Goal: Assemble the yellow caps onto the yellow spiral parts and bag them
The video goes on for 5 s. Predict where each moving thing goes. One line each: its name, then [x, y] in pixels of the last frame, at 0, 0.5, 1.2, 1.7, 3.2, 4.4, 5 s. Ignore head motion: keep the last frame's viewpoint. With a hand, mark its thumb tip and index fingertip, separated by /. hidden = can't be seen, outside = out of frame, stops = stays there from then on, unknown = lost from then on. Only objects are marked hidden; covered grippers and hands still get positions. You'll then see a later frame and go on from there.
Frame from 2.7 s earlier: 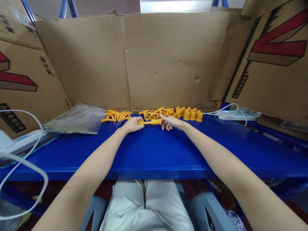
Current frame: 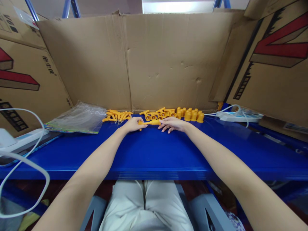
left hand: [148, 126]/[143, 125] [148, 126]/[143, 125] [148, 126]/[143, 125] [147, 126]/[143, 125] [148, 126]/[144, 123] [142, 124]/[141, 125] [142, 124]/[142, 125]
right hand: [158, 122]/[158, 124] [159, 121]/[157, 124] [158, 124]/[157, 120] [159, 119]/[157, 122] [158, 121]/[157, 120] [158, 115]/[155, 113] [157, 120]/[156, 118]

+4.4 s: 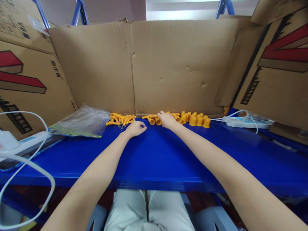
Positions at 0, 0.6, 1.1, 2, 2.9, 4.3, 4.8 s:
yellow T-handle spiral part: hidden hidden hidden hidden hidden [122, 113] [126, 106]
yellow cap: hidden hidden hidden [184, 114] [174, 114] [165, 127] [165, 126]
left hand: [146, 128]/[145, 129] [146, 128]/[146, 129] [146, 128]/[146, 129] [146, 129]/[145, 130] [136, 124]/[137, 121] [126, 120]/[126, 113] [129, 115]/[131, 105]
right hand: [162, 119]/[159, 117] [161, 124]/[159, 122] [160, 121]/[160, 120] [186, 119]/[184, 118] [174, 119]/[172, 113] [163, 132]/[164, 128] [163, 132]/[165, 128]

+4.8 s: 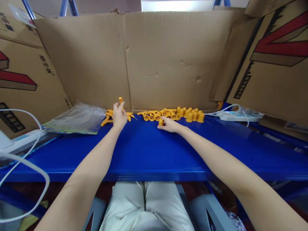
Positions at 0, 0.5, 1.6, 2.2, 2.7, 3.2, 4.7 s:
yellow T-handle spiral part: [121, 103] [128, 104] [137, 114] [143, 121] stops
left hand: [124, 111]/[126, 102] [132, 112]/[125, 99] [145, 115]/[140, 112] [143, 126]/[146, 120] [143, 123]/[144, 119] [142, 127]/[142, 123] [142, 127]/[142, 124]
right hand: [158, 127]/[160, 124] [158, 125]/[158, 121] [156, 125]/[155, 123] [157, 125]/[155, 121] [156, 124]/[154, 121] [156, 126]/[153, 121] [155, 121]/[157, 124]

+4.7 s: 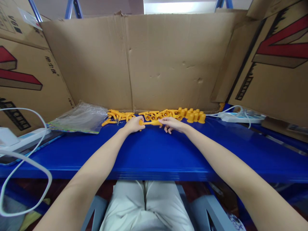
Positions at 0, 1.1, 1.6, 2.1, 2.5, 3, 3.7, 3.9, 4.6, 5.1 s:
yellow T-handle spiral part: [144, 123] [145, 123] [145, 123] [145, 123] [145, 123] [146, 123] [143, 123] [143, 122] [157, 106] [159, 111]
yellow cap: [156, 123] [158, 123] [158, 123] [159, 124] [159, 124] [159, 124] [155, 123] [156, 121] [163, 117] hidden
right hand: [157, 121]/[158, 124] [156, 125]/[155, 124] [155, 125]/[158, 127] [155, 127]/[156, 124] [155, 128]/[157, 126] [155, 127]/[158, 128] [160, 118]/[158, 121] [157, 123]/[156, 118] [161, 114]/[156, 113] [158, 118]/[156, 116]

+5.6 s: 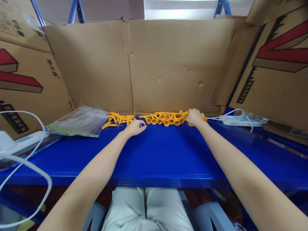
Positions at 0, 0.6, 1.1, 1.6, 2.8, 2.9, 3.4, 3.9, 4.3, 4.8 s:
yellow T-handle spiral part: hidden hidden hidden [124, 121] [139, 128] [137, 128] [140, 130] [147, 130] [147, 124] [146, 127]
yellow cap: hidden [189, 118] [189, 120] [187, 122] [178, 123] [177, 123] [161, 129] [161, 129] [161, 125] [161, 126]
left hand: [145, 127]/[146, 128] [124, 116]/[125, 113] [126, 125]/[128, 120] [129, 122]/[132, 121] [149, 130]/[145, 122] [147, 127]/[144, 121] [142, 128]/[138, 129] [149, 132]/[147, 128] [148, 128]/[147, 120] [147, 131]/[147, 127]
right hand: [188, 116]/[188, 113] [189, 117]/[188, 116] [186, 125]/[187, 120] [184, 126]/[185, 124] unknown

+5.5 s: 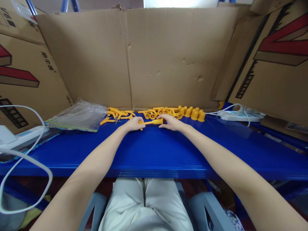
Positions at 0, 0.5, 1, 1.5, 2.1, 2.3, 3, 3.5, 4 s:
left hand: [144, 127]/[143, 125] [143, 126]/[143, 123] [143, 126]/[143, 123] [144, 126]/[144, 123] [147, 125]/[142, 122] [147, 125]/[142, 122] [149, 125]/[143, 122] stops
right hand: [159, 126]/[156, 120] [157, 119]/[157, 121] [158, 124]/[161, 121] [158, 114]/[162, 127] [159, 124]/[159, 119] [159, 124]/[159, 120] [156, 124]/[155, 120] [155, 123]/[155, 123] [155, 121]/[159, 126]

